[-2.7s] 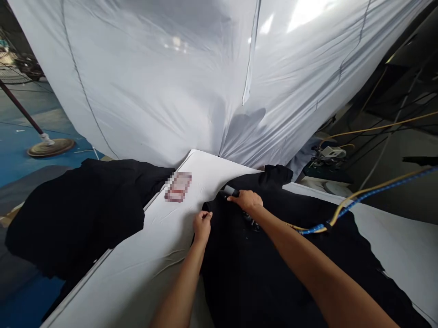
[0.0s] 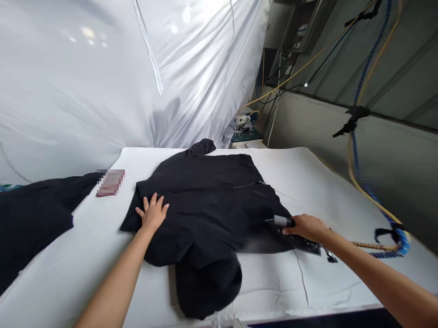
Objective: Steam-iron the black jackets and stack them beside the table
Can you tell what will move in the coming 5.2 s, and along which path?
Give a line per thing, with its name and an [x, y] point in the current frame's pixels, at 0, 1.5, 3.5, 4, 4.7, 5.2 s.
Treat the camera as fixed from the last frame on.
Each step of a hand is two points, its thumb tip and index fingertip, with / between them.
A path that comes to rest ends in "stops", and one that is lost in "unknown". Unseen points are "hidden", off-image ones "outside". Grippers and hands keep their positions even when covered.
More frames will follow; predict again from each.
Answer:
steam iron: [294, 236] [177, 212] [320, 227] stops
black jacket: [209, 214] [209, 214] [221, 206] [225, 198] [226, 204] [218, 194]
left hand: [166, 204]/[163, 197] [126, 207]/[130, 201] [193, 214]/[191, 211] [181, 202]/[179, 203] [185, 215]/[188, 206] [192, 197]/[192, 196]
right hand: [282, 229]/[290, 227] [163, 210]/[179, 204] [228, 224]/[216, 205] unknown

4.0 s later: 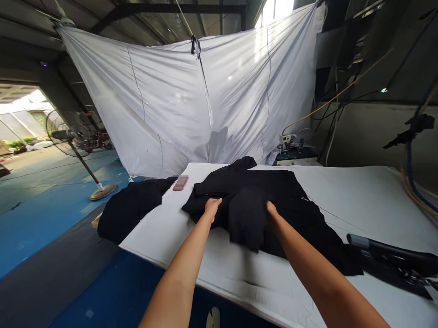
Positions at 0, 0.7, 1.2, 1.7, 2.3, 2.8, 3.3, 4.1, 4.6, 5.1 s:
black jacket: [260, 208] [260, 212] [253, 203] [247, 200] [245, 204] [243, 215] [250, 216] [238, 212] [243, 213] [251, 222]
left hand: [221, 199]/[220, 201] [223, 210]/[226, 205] [231, 201]/[231, 201] [224, 183]/[225, 176] [222, 181]/[223, 179] [237, 188]/[234, 178] [238, 217]/[235, 197] [248, 178]/[249, 172] [257, 189]/[258, 187] [271, 201]/[280, 200]

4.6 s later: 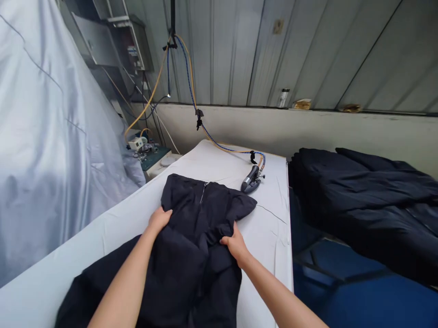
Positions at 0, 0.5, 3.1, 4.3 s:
black jacket: [185, 255] [244, 253] hidden hidden
left hand: [167, 211]/[162, 208] [242, 208]/[240, 197] [308, 225]/[307, 218] unknown
right hand: [222, 239]/[229, 217] [263, 240]/[253, 201] [302, 181]/[291, 182] unknown

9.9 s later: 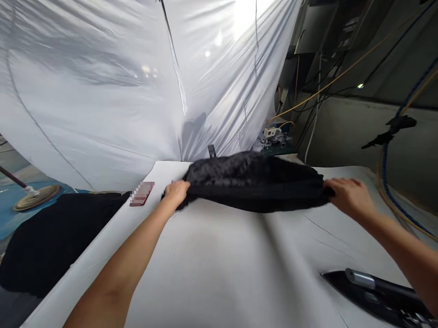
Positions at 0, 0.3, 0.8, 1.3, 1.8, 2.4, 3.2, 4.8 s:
black jacket with shiny lining: [250, 182] [250, 224] [250, 202] [254, 197] [251, 199] [225, 213] [237, 212] [251, 208]
left hand: [186, 192]/[189, 191] [195, 273]/[198, 259] [214, 213]/[208, 205] [198, 208]/[195, 202] [176, 216]/[185, 208] [224, 250]/[228, 239] [297, 255]/[300, 242] [253, 252]/[246, 238]

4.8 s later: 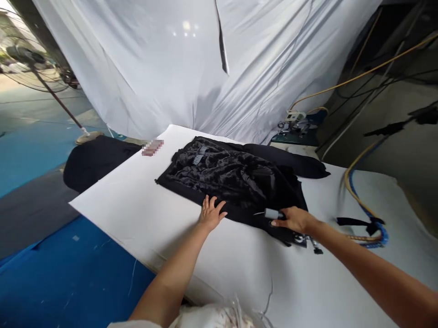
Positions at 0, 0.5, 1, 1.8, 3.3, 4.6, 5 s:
steam iron: hidden [333, 267] [339, 265] [267, 236] [185, 192] [169, 183] [176, 191]
left hand: [225, 213]/[224, 202] [277, 245]/[280, 239] [293, 264]/[294, 260] [204, 208]/[209, 200] [172, 179]/[181, 173] [135, 174]/[137, 169] [135, 177]/[139, 172]

